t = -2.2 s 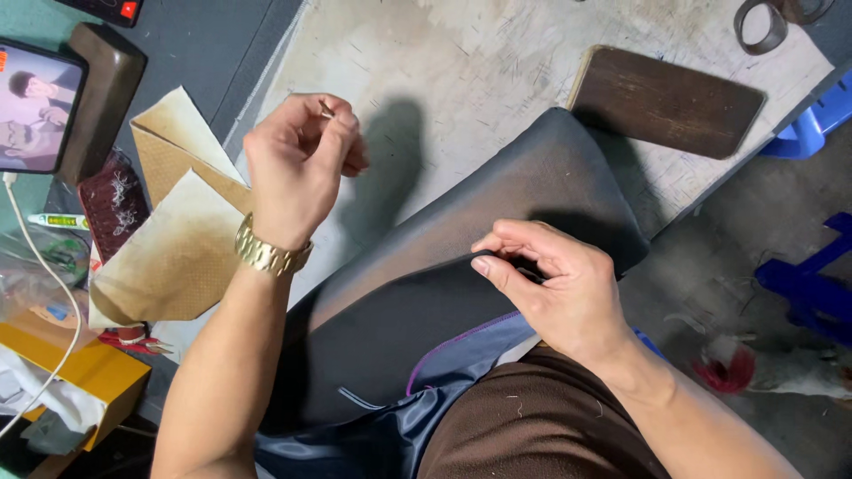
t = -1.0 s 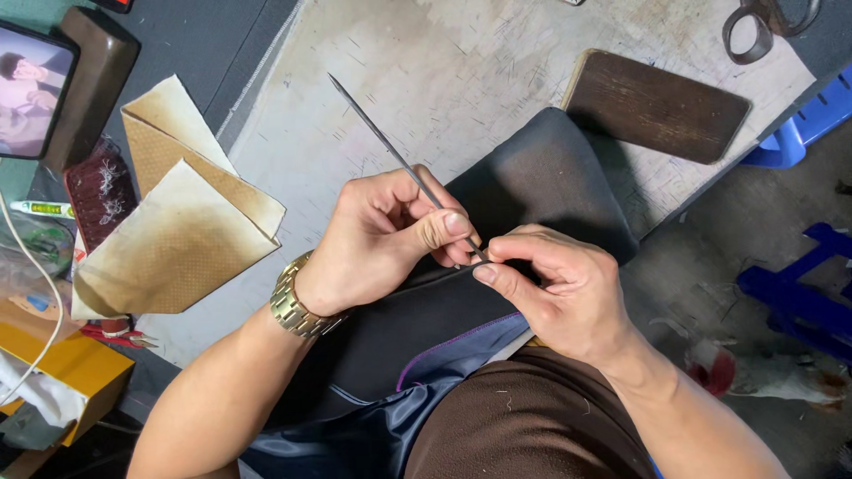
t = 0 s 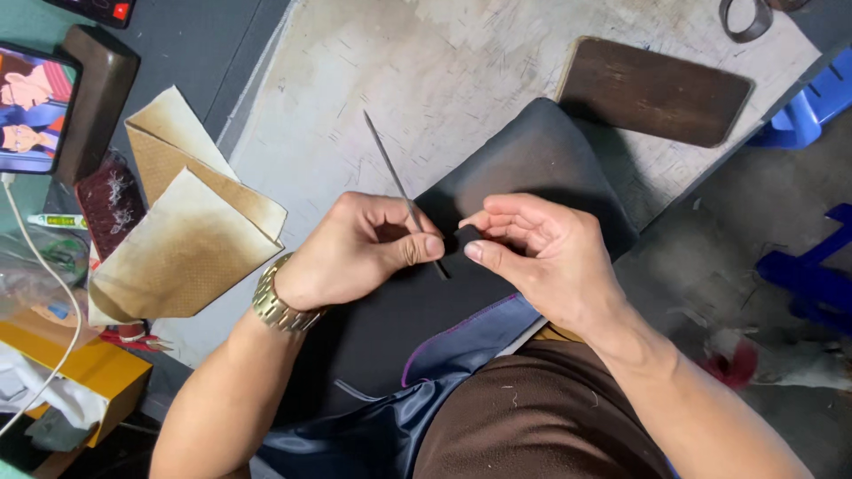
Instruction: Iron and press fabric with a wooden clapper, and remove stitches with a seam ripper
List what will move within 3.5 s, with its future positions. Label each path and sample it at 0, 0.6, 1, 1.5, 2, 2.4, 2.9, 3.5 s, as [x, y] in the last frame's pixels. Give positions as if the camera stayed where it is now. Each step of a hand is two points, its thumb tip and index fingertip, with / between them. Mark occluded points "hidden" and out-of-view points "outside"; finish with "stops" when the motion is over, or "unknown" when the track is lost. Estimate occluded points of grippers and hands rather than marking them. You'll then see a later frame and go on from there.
thin metal rod tool: [403, 194] [428, 127] [467, 130] [498, 139] [464, 153] [372, 159] [371, 168] [401, 167]
black jacket panel with blue lining: [399, 319] [401, 315] [405, 318] [398, 328] [388, 337] [388, 333] [387, 336] [390, 340]
left hand: [443, 247]/[437, 259] [470, 193]/[456, 208] [484, 205]/[470, 221] [500, 215]/[470, 230] [491, 218]/[469, 234] [440, 218]/[443, 223] [440, 224]/[446, 230] [459, 232]/[448, 244]
right hand: [469, 253]/[483, 209] [465, 252]/[477, 229] [462, 253]/[472, 245] [461, 270]/[484, 258] [469, 270]/[490, 257] [471, 276]/[494, 238] [474, 278]/[485, 260] [472, 290]/[482, 269]

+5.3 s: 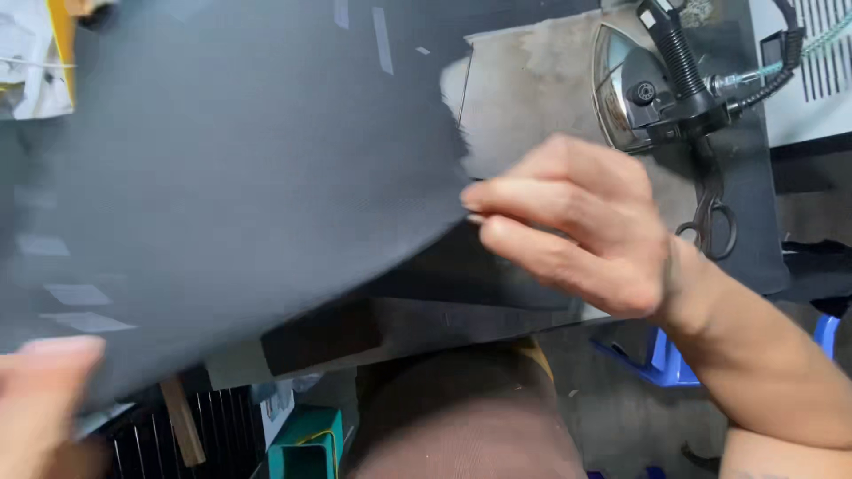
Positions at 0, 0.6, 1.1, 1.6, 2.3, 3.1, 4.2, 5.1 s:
black jacket panel with blue lining: [240, 173] [330, 229] [333, 231] [327, 231] [328, 227] [328, 244] stops
steam iron: [659, 90] [659, 90] [659, 90] [659, 90] [659, 90] [653, 109] [597, 267] [556, 256]
right hand: [492, 225]/[480, 221] [530, 227]/[536, 212] [538, 235]/[544, 225] [535, 233]/[548, 227] [542, 210]/[554, 227] [687, 104]/[696, 94] [574, 291]/[604, 275] [559, 282]/[587, 260]

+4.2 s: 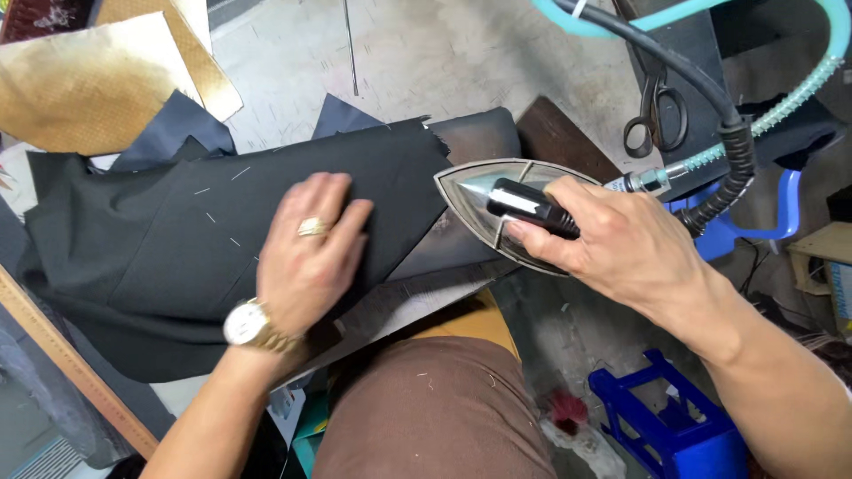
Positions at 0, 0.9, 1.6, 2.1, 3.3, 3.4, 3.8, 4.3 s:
steam iron: [532, 213] [499, 205] [600, 61] [518, 18] outside outside outside [469, 187]
brown wooden clapper: [313, 349] [290, 358] [462, 187] [469, 330] [412, 297] [409, 317] [433, 188] [285, 221]
left hand: [357, 227]/[364, 204] [287, 379]/[267, 350] [464, 258]/[442, 235] [451, 356]/[428, 344] [426, 325]/[400, 303] [420, 348]/[398, 328] [449, 251]/[412, 245] [313, 275]/[269, 270]
right hand: [520, 239]/[550, 211] [503, 232]/[529, 198] [572, 21]/[603, 15] [451, 14]/[468, 31] [553, 49]/[553, 12] [572, 41]/[555, 8] outside [491, 213]/[494, 174]

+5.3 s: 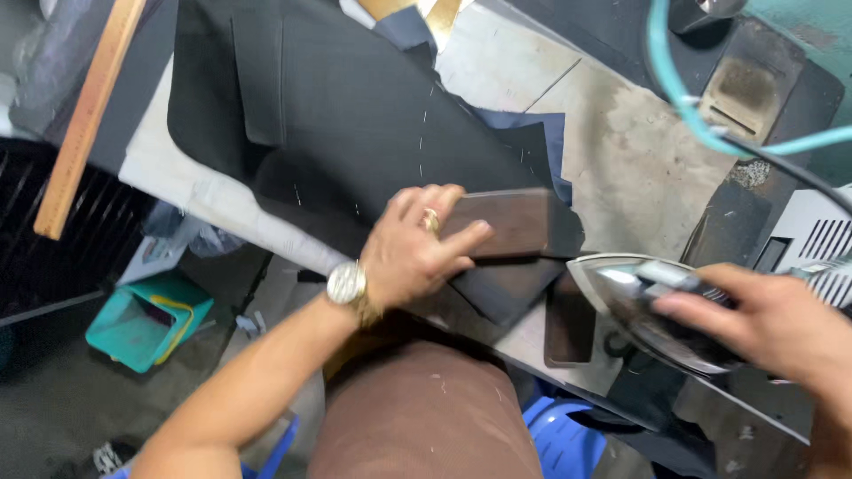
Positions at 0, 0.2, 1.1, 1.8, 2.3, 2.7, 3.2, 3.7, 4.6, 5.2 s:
black jacket panel with blue lining: [359, 126] [359, 126] [359, 126] [359, 126] [359, 126] [376, 125] [352, 124] [364, 110] [363, 138] [363, 138]
padded gray pressing board: [499, 286] [499, 286] [499, 286] [499, 286] [499, 286] [499, 286] [499, 286] [499, 286] [398, 431] hidden
steam iron: [666, 313] [708, 264] [691, 183] [691, 194] stops
brown wooden clapper: [490, 224] [476, 221] [459, 219] [475, 189] [396, 214] [147, 159] [134, 153] stops
right hand: [670, 312]/[677, 297] [711, 235]/[724, 262] [726, 165]/[739, 164] [606, 289]/[612, 277] [561, 305]/[585, 292] [573, 272]/[564, 270] [582, 246]/[599, 254] [600, 203]/[625, 213] outside [448, 379]/[443, 379]

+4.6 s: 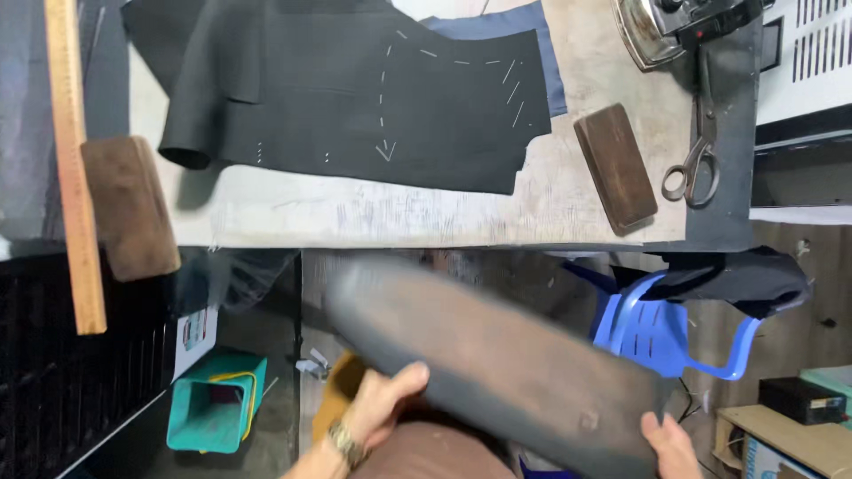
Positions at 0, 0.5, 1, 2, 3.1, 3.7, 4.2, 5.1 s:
black jacket panel with blue lining: [346, 93] [346, 93] [347, 92] [155, 23] outside [360, 111] [358, 82] [367, 90]
left hand: [422, 366]/[422, 349] [417, 230]/[422, 231] [441, 308]/[453, 305] outside outside [192, 182]/[178, 181] [167, 156]/[160, 150] [407, 194]/[415, 160]
right hand: [641, 406]/[628, 401] [524, 294]/[519, 297] [517, 157]/[533, 153] outside [587, 34]/[595, 41] [493, 175]/[490, 156] [556, 148]/[594, 143] [528, 163]/[538, 148]

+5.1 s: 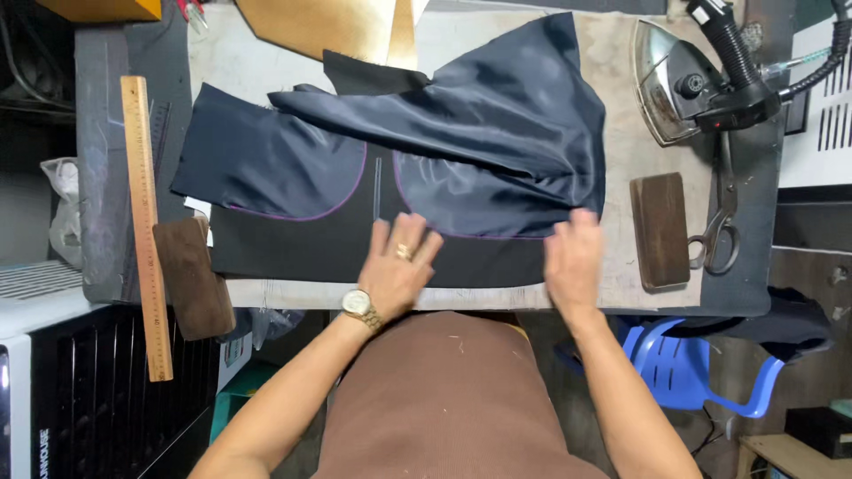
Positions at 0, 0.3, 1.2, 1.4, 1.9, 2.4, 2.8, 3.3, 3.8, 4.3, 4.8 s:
black jacket panel with blue lining: [397, 180] [397, 180] [397, 176] [397, 181] [402, 165] [402, 165] [394, 173] [396, 172] [396, 161] [399, 168] [413, 155]
scorched cream pressing cloth: [319, 27] [319, 27] [319, 27] [319, 27] [313, 37] outside outside stops
folded scorched pressing cloth: [406, 27] [406, 27] [406, 27] [406, 27] [408, 21] outside outside stops
left hand: [433, 267]/[441, 238] [438, 251]/[447, 228] [343, 122]/[344, 104] [351, 86]/[360, 75] [330, 41]/[316, 17] outside [337, 146]/[335, 143] [393, 121]/[409, 97] [391, 112]/[392, 85] [349, 175]/[372, 134] [345, 131]/[329, 99]
right hand: [548, 237]/[558, 222] [514, 267]/[519, 253] [497, 202]/[487, 198] [544, 83]/[564, 61] [528, 78]/[539, 58] [438, 115]/[437, 104] [434, 100]/[433, 75] [433, 90]/[439, 74] [435, 114]/[431, 97] [465, 254]/[466, 230] [629, 41]/[635, 32]

